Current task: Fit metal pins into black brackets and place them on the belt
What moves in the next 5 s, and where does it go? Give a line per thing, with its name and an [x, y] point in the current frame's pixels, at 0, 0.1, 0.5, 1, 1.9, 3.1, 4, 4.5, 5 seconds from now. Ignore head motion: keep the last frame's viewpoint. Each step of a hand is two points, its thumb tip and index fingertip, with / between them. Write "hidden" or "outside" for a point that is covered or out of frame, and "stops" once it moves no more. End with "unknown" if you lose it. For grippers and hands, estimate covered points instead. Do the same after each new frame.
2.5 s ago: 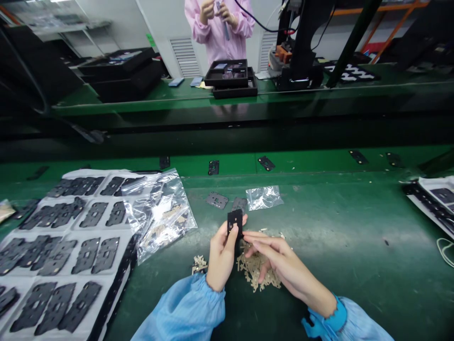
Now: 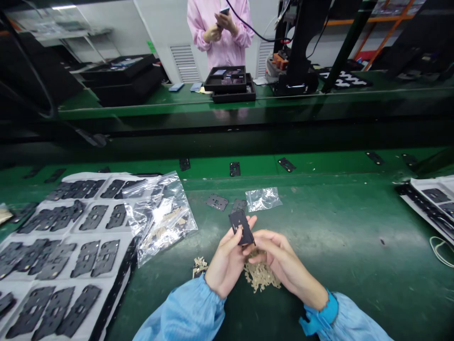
black plastic bracket: [241, 227] [240, 226] [242, 228] [243, 230] [242, 241] [234, 168] [256, 168] [269, 168] [269, 168]
black plastic bracket: [184, 164] [184, 164] [184, 164] [184, 164] [184, 164] [184, 164] [176, 174] [193, 268] [149, 287]
left hand: [242, 228]/[248, 218] [242, 228]/[247, 217] [245, 232]/[249, 221] [248, 235]/[252, 227] [250, 241]/[254, 241] [239, 240]/[241, 218] [187, 218]/[197, 211] [220, 226]/[236, 220] [180, 264]/[185, 261]
right hand: [256, 239]/[248, 237] [253, 242]/[247, 238] [257, 237]/[251, 233] [260, 234]/[254, 232] [263, 241]/[253, 244] [245, 172]/[241, 175] [200, 171]/[200, 172] [246, 229]/[225, 233] [273, 231]/[265, 235]

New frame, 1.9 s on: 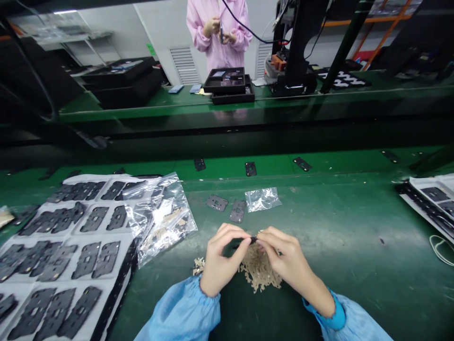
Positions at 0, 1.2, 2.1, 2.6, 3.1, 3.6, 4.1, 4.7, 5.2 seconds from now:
black plastic bracket: [241, 241] [233, 168] [255, 168] [268, 168] stops
black plastic bracket: [199, 164] [199, 164] [187, 173] [207, 254] [153, 282] [180, 278] [171, 280] [174, 286] [190, 287]
small metal pin strip: hidden hidden hidden hidden hidden hidden hidden [209, 253] [237, 249]
left hand: [249, 241]/[253, 241] [238, 240]/[240, 218] [186, 219]/[197, 212] [219, 226]/[235, 220] [180, 265]/[185, 262] [200, 266]/[198, 269] [191, 266]/[190, 274] [196, 271]/[194, 278] [208, 265]/[214, 260]
right hand: [262, 241]/[252, 244] [244, 173]/[241, 176] [199, 172]/[199, 173] [245, 229]/[224, 233] [273, 231]/[264, 235] [270, 236]/[261, 241] [252, 249]/[243, 255] [207, 254]/[212, 253] [239, 249]/[244, 247]

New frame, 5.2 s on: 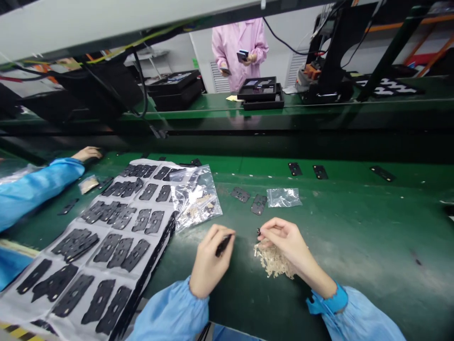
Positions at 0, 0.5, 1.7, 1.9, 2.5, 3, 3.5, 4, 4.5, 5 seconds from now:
black plastic bracket: [223, 245] [221, 245] [266, 225] [266, 228] [266, 228] [261, 224] [263, 226] [269, 234] [265, 231] [271, 237]
small metal pin strip: [259, 231] [280, 227] [284, 224] [281, 224] [282, 226] [279, 224] [282, 225] [282, 224] [286, 225] [288, 222]
left hand: [233, 239]/[238, 237] [227, 241]/[226, 248] [281, 227]/[281, 233] [278, 229]/[280, 235] [276, 230]/[278, 235] [275, 225]/[275, 225] [277, 226]/[279, 228] [280, 231]/[283, 230] [273, 230]/[277, 231] [277, 235]/[275, 237]
right hand: [261, 230]/[264, 231] [285, 225]/[286, 230] [287, 226]/[286, 227] [286, 229]/[281, 232] [289, 227]/[287, 232] [293, 237]/[285, 239] [288, 227]/[283, 225] [286, 229]/[284, 233] [292, 226]/[291, 231] [293, 222]/[293, 225]

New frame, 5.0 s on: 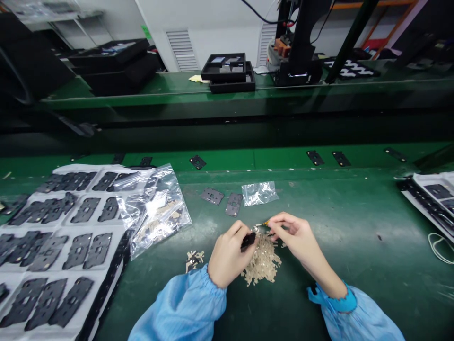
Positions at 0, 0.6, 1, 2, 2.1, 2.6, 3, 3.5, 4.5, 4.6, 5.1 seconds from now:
black plastic bracket: [248, 242] [246, 242] [247, 248] [236, 231] [231, 232] [237, 219] [239, 219] [239, 219] [244, 225] stops
small metal pin strip: [264, 224] [262, 226] [260, 230] [261, 228] [263, 228] [251, 226] [251, 226] [251, 226] [257, 229] stops
left hand: [254, 239]/[252, 241] [253, 240]/[259, 235] [255, 242]/[263, 233] [248, 229]/[249, 226] [237, 225]/[238, 227] [241, 220]/[240, 212] [242, 221]/[241, 214] [242, 221]/[241, 216] [248, 226]/[247, 218] [249, 225]/[248, 220] [250, 227]/[249, 222]
right hand: [269, 224]/[270, 226] [266, 226]/[269, 229] [261, 232]/[263, 236] [266, 230]/[267, 233] [266, 229]/[266, 234] [264, 230]/[258, 246] [263, 228]/[257, 247] [262, 229]/[253, 240] [263, 229]/[259, 233] [262, 232]/[259, 234] [257, 234]/[259, 238]

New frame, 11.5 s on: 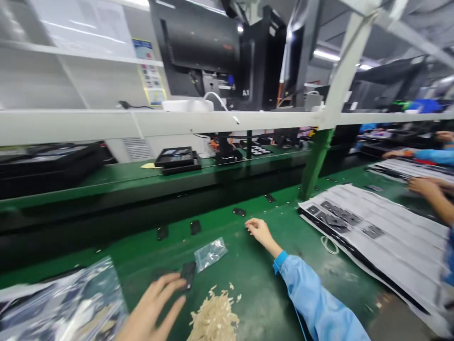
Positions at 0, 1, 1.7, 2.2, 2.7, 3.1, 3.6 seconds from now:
black plastic bracket: [195, 227] [209, 205] [197, 216] [128, 299] [174, 283] [181, 310] [159, 315]
black plastic bracket: [239, 211] [235, 191] [239, 207] [254, 232] [254, 234] [254, 234] [257, 232]
left hand: [182, 283]/[186, 272] [213, 203]/[212, 201] [200, 216]/[202, 210] [127, 285]/[153, 268] unknown
right hand: [244, 223]/[245, 222] [238, 191]/[233, 193] [242, 206]/[237, 209] [252, 230]/[249, 228] [179, 309]/[179, 302] [191, 310]/[189, 316] [259, 234]/[260, 228]

